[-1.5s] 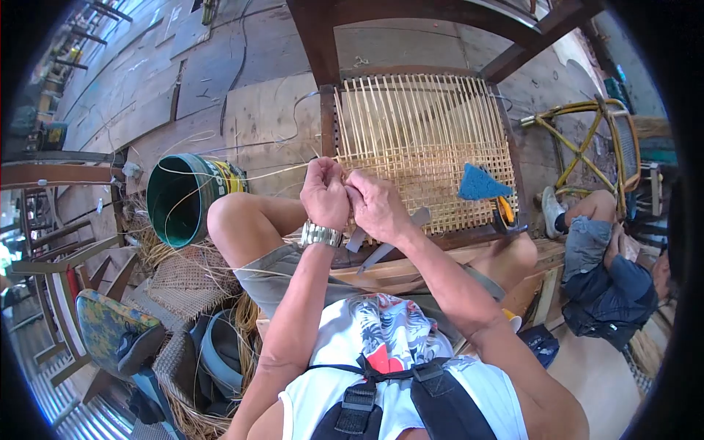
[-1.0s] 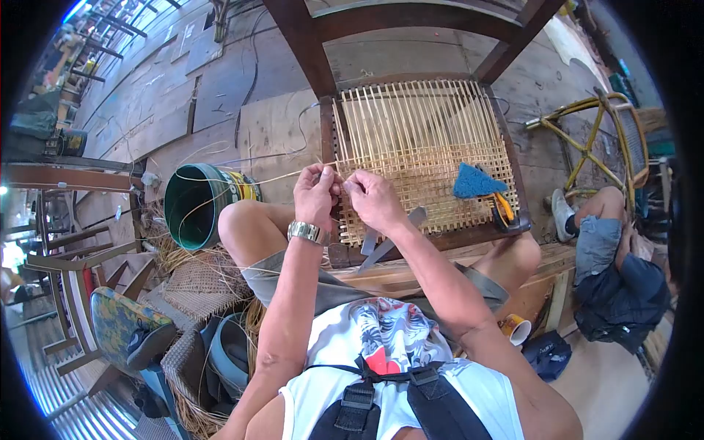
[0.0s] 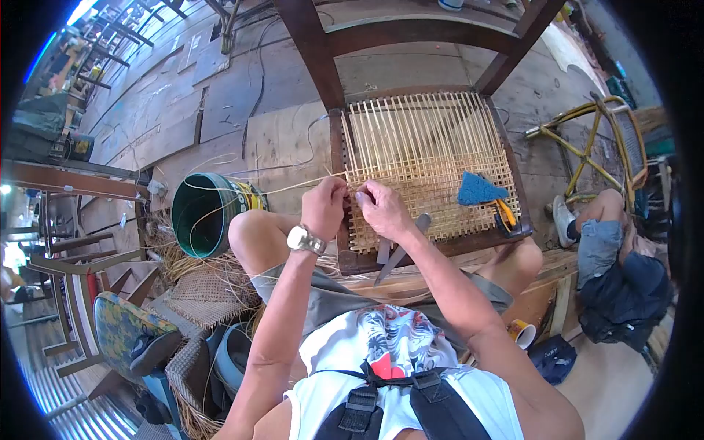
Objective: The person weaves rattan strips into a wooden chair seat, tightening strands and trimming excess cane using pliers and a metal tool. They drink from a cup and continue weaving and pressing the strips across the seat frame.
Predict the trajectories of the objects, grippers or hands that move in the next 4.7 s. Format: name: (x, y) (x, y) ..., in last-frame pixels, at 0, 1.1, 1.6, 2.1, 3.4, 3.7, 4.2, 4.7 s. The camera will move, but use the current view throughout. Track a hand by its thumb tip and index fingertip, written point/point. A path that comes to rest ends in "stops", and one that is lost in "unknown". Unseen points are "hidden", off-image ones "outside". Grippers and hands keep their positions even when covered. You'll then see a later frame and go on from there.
left hand: (345, 188)/(343, 186) (351, 180)/(340, 174) (342, 177)/(340, 175) (334, 174)/(336, 177) (334, 173)/(334, 175) (337, 185)/(335, 187) (347, 196)/(344, 192) (353, 195)/(356, 197)
right hand: (359, 194)/(360, 196) (355, 195)/(357, 200) (352, 195)/(354, 199) (352, 210)/(353, 204) (350, 197)/(354, 200) (346, 198)/(351, 205) (357, 190)/(365, 196) (351, 175)/(354, 187)

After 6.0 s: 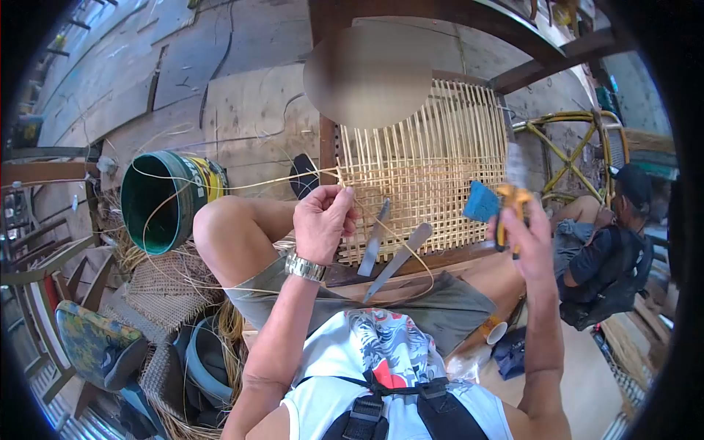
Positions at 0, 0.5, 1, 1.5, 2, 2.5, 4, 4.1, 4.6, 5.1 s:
orange and black pliers: (513, 198) (386, 193) (376, 191) (375, 192) (466, 171) (438, 193) (424, 198) stops
long rattan strip: (354, 200) (340, 180) (339, 184) (340, 188) (353, 189) (356, 182) (331, 176) (333, 178) (337, 180) (341, 188)
left hand: (348, 189)/(350, 196) (345, 190)/(350, 191) (346, 191)/(349, 194) (343, 190)/(348, 192) (344, 191)/(349, 187) (345, 184)/(348, 178) (340, 189)/(333, 180) (341, 189)/(334, 179) (342, 191)/(337, 182) (330, 183)/(332, 182)
right hand: (507, 209)/(501, 196) (387, 206)/(395, 207) (376, 204)/(388, 205) (371, 217)/(397, 225) (455, 190)/(473, 172) (432, 205)/(447, 182) (346, 184)/(337, 176) (344, 183)/(339, 166) (345, 175)/(336, 151) (348, 196)/(354, 182)

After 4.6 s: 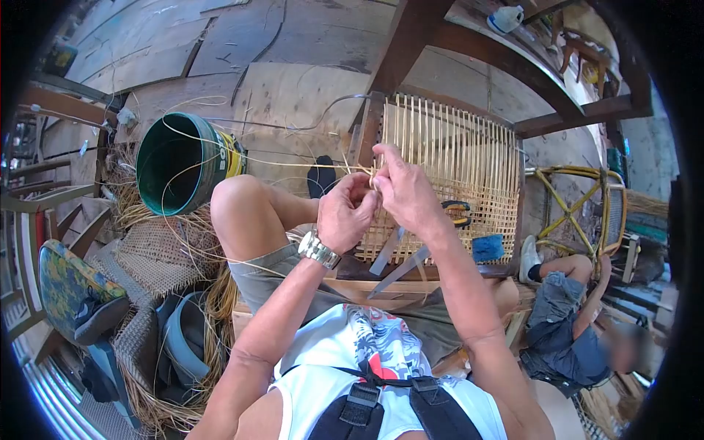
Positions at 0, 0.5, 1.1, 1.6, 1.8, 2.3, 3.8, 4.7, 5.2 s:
orange and black pliers: (453, 212) (453, 212) (453, 212) (453, 212) (453, 212) (453, 212) (453, 212) (422, 228) (408, 224)
long rattan strip: (373, 179) (375, 187) (377, 191) (382, 200) (383, 199) (387, 196) (382, 204) (374, 200) (371, 198)
left hand: (375, 190)/(371, 182) (367, 180)/(368, 180) (362, 183)/(358, 184) (369, 191)/(364, 190) (368, 195)/(362, 192) (373, 173)/(386, 187) (365, 195)/(365, 195) (358, 192)/(363, 194) (359, 190)/(363, 190)
right hand: (383, 176)/(379, 153) (380, 196)/(386, 185) (383, 203)/(374, 199) (391, 215)/(384, 205) (392, 217)/(383, 206) (393, 207)/(382, 208) (421, 225)/(428, 203) (428, 239)/(422, 237) (411, 235)/(401, 235)

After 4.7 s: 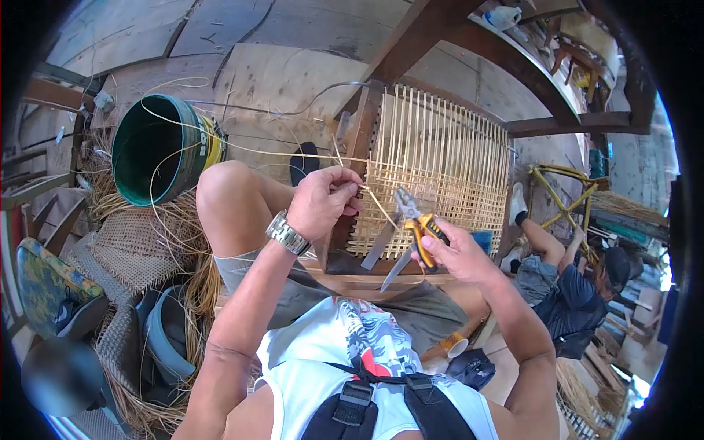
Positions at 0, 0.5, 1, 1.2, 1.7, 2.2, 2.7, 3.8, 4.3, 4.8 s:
orange and black pliers: (418, 223) (405, 220) (399, 219) (398, 214) (395, 217) (483, 211) (455, 189) (460, 198) stops
green and yellow cutters: hidden hidden hidden hidden hidden hidden hidden hidden (399, 344) (451, 356)
left hand: (354, 184)/(358, 187) (355, 183)/(358, 183) (356, 185)/(358, 185) (355, 185)/(358, 185) (355, 186)/(357, 186) (360, 182)/(360, 180) (369, 183)/(363, 182) (363, 176)/(364, 173) (353, 184)/(350, 183) (362, 188)/(357, 184)
right hand: (425, 235)/(417, 233) (409, 232)/(397, 230) (397, 236)/(391, 231) (396, 226)/(400, 229) (386, 233)/(401, 234) (478, 220)/(484, 213) (451, 206)/(472, 190) (475, 332)/(474, 323) (384, 354)/(399, 354) (446, 357)/(458, 342)

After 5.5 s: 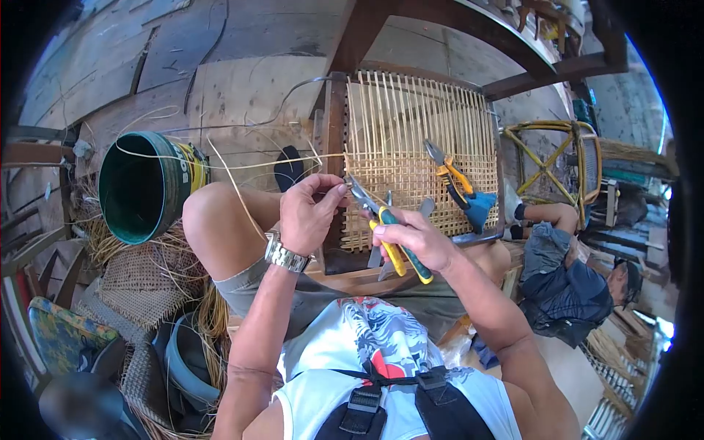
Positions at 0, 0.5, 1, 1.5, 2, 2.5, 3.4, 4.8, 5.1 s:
orange and black pliers: (449, 173) (449, 173) (449, 173) (449, 173) (449, 173) (449, 173) (449, 173) (399, 222) (407, 227)
green and yellow cutters: (385, 222) (390, 222) (399, 227) hidden hidden hidden hidden hidden hidden
long rattan strip: (345, 185) (347, 185) (353, 188) (367, 194) (373, 199) (370, 188) (405, 141) (450, 153) (382, 160)
left hand: (342, 186)/(341, 184) (342, 187)/(342, 186) (335, 188)/(335, 188) (345, 182)/(344, 187) (354, 174)/(357, 184) (358, 169)/(360, 177) (329, 155)/(317, 152) (372, 161)/(369, 156) (370, 159)/(371, 151)
right hand: (378, 230)/(366, 227) (384, 234)/(371, 218) (398, 250)/(384, 234) (471, 301)/(471, 293) (498, 303)/(499, 290) (379, 199)/(373, 201) (474, 130)/(489, 140) (408, 244)/(418, 216) (408, 168)/(413, 159)

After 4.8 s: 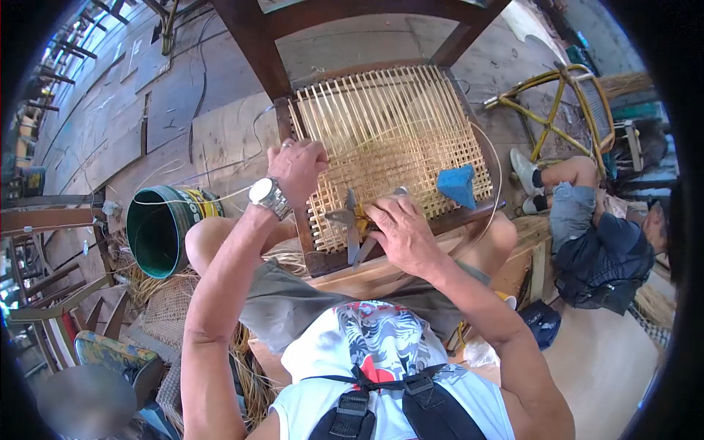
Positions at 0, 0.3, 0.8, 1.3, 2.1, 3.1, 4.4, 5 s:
long rattan strip: (396, 134) (329, 163) (539, 125) (266, 110) (300, 126) (307, 150) (294, 171) (284, 154)
left hand: (320, 166)/(317, 163) (317, 165)/(317, 158) (495, 148)/(456, 132) (116, 142)/(129, 156) (234, 135)/(227, 145) (273, 152)/(268, 156) (283, 193)/(293, 197) (268, 183)/(275, 184)
right hand: (373, 236)/(367, 205) (338, 163)/(344, 153) (579, 123)/(583, 139) (547, 130)/(550, 136) (371, 120)/(378, 132) (331, 144)/(339, 149) (316, 127)/(309, 139) (309, 126)/(312, 132)

